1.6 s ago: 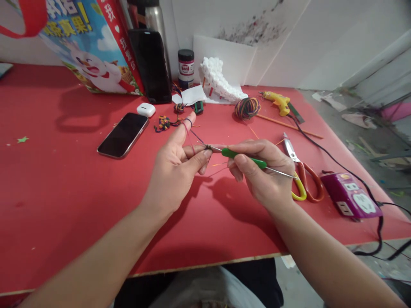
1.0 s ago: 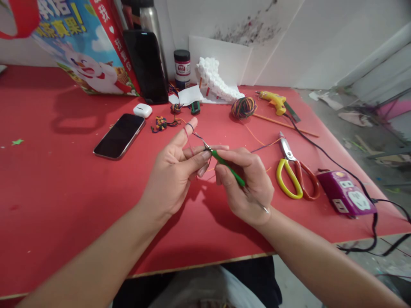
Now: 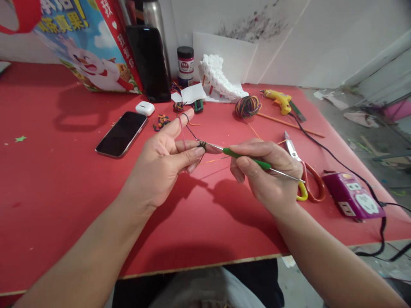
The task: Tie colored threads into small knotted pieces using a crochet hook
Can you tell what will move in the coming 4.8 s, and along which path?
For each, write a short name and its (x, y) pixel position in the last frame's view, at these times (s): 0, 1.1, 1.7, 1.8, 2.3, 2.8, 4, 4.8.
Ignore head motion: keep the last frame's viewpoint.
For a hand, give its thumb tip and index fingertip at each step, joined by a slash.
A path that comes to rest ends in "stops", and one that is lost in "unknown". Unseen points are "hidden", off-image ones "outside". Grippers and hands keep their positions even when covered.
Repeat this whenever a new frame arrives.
green-handled crochet hook: (247, 159) (266, 161) (249, 156) (252, 158) (263, 163) (252, 154) (264, 159) (242, 172)
multicolored thread with small knotted piece: (202, 145) (202, 165) (213, 159) (214, 162) (218, 176) (211, 155) (214, 173) (206, 148)
left hand: (211, 149)/(190, 111) (214, 165)/(213, 133) (225, 163)/(213, 123) (227, 165)/(214, 125) (228, 173)/(225, 138) (220, 161)/(221, 130) (217, 174)/(219, 145) (215, 150)/(206, 131)
right hand: (236, 160)/(232, 152) (254, 168)/(249, 159) (245, 155)/(238, 152) (247, 156)/(240, 154) (254, 161)/(249, 161) (249, 154)/(238, 147) (243, 162)/(239, 164) (227, 169)/(214, 155)

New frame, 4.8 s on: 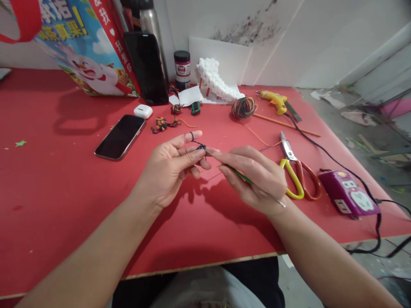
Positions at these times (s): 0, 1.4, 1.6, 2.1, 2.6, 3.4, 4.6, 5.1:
green-handled crochet hook: (236, 172) (237, 164) (244, 158) (251, 151) (244, 150) (245, 149) (236, 157) (233, 166)
multicolored thread with small knotted piece: (202, 149) (203, 150) (205, 152) (205, 156) (208, 155) (208, 151) (204, 150) (203, 150)
left hand: (210, 151)/(203, 133) (211, 150)/(201, 117) (210, 151)/(204, 122) (205, 152)/(209, 128) (213, 155)/(210, 130) (212, 145)/(205, 121) (214, 152)/(196, 115) (217, 153)/(197, 122)
right hand: (222, 169)/(209, 156) (225, 163)/(213, 155) (232, 156)/(220, 153) (240, 147)/(233, 148) (237, 145)/(229, 144) (239, 144)/(229, 143) (228, 155)/(217, 146) (223, 167)/(212, 150)

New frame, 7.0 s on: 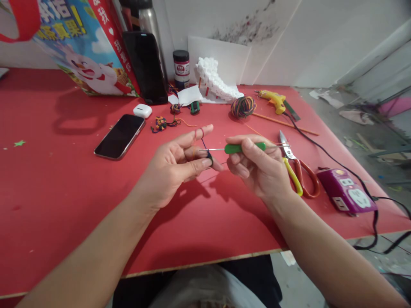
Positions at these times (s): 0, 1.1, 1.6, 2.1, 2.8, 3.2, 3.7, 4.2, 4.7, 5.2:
green-handled crochet hook: (245, 148) (249, 165) (245, 161) (256, 157) (256, 157) (246, 163) (235, 168) (247, 158) (251, 158) (252, 157)
multicolored thread with small knotted piece: (209, 157) (218, 167) (217, 167) (217, 170) (215, 168) (210, 157) (207, 151) (205, 155) stops
left hand: (217, 159)/(213, 127) (225, 169)/(221, 143) (226, 168)/(219, 140) (226, 170)/(223, 149) (223, 167)/(219, 149) (213, 158)/(207, 140) (207, 153)/(201, 135) (207, 155)/(201, 133) (208, 155)/(201, 134) (208, 156)/(202, 137)
right hand: (241, 141)/(231, 141) (221, 165)/(216, 167) (228, 154)/(224, 156) (245, 145)/(240, 158) (240, 146)/(237, 158) (227, 158)/(223, 161) (216, 168)/(213, 158) (234, 148)/(227, 155) (237, 147)/(232, 156) (237, 147)/(232, 156)

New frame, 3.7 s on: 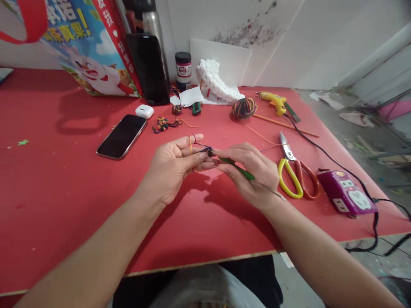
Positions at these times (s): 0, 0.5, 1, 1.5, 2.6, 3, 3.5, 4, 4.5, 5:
green-handled crochet hook: (236, 168) (249, 159) (252, 158) (253, 158) (249, 161) (244, 165) (229, 178) (238, 167) (245, 160) (243, 153)
left hand: (209, 153)/(203, 136) (208, 155)/(203, 134) (210, 155)/(203, 135) (209, 156)/(204, 137) (213, 160)/(208, 143) (213, 155)/(206, 138) (220, 153)/(204, 129) (208, 148)/(198, 119) (204, 146)/(201, 125) (210, 149)/(206, 130)
right hand: (217, 168)/(215, 158) (236, 148)/(229, 156) (238, 148)/(233, 156) (238, 148)/(234, 157) (233, 147)/(231, 166) (229, 157)/(218, 159) (211, 171)/(204, 159) (220, 164)/(212, 158) (227, 156)/(219, 155) (237, 145)/(225, 144)

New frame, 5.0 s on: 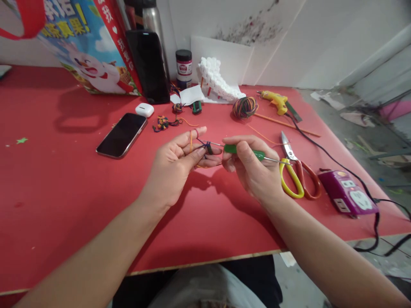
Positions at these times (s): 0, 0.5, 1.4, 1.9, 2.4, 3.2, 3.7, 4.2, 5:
green-handled crochet hook: (244, 152) (245, 152) (243, 157) (243, 158) (232, 170) (252, 155) (262, 154) (247, 150) (258, 153)
multicolored thread with small knotted piece: (207, 148) (208, 149) (210, 150) (210, 150) (209, 153) (206, 148) (204, 156) (213, 161) (215, 168)
left hand: (210, 148)/(207, 128) (210, 136)/(209, 126) (218, 149)/(208, 123) (217, 149)/(206, 122) (222, 149)/(204, 123) (213, 149)/(204, 124) (212, 155)/(211, 127) (221, 159)/(220, 133) (217, 167)/(222, 141)
right hand: (238, 144)/(226, 143) (237, 146)/(226, 144) (231, 149)/(222, 146) (231, 151)/(222, 147) (218, 165)/(208, 153) (242, 150)/(230, 145) (251, 149)/(238, 149) (248, 137)/(231, 147) (244, 147)/(236, 155)

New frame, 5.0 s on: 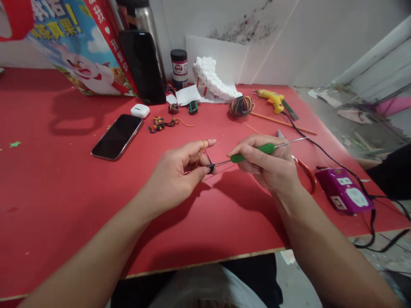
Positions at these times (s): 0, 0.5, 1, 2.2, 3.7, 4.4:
green-handled crochet hook: (252, 153) (250, 159) (228, 177) (251, 153) (236, 153) (234, 165)
multicolored thread with small knotted piece: (211, 169) (208, 165) (201, 150) (207, 164) (204, 151) (203, 150)
left hand: (213, 168)/(217, 142) (212, 166)/(213, 142) (212, 154)/(201, 134) (213, 164)/(217, 143) (214, 150)/(204, 127) (211, 150)/(205, 128)
right hand: (239, 147)/(231, 156) (232, 153)/(229, 165) (211, 171)/(200, 158) (237, 145)/(229, 153) (228, 144)/(215, 144) (222, 164)/(210, 147)

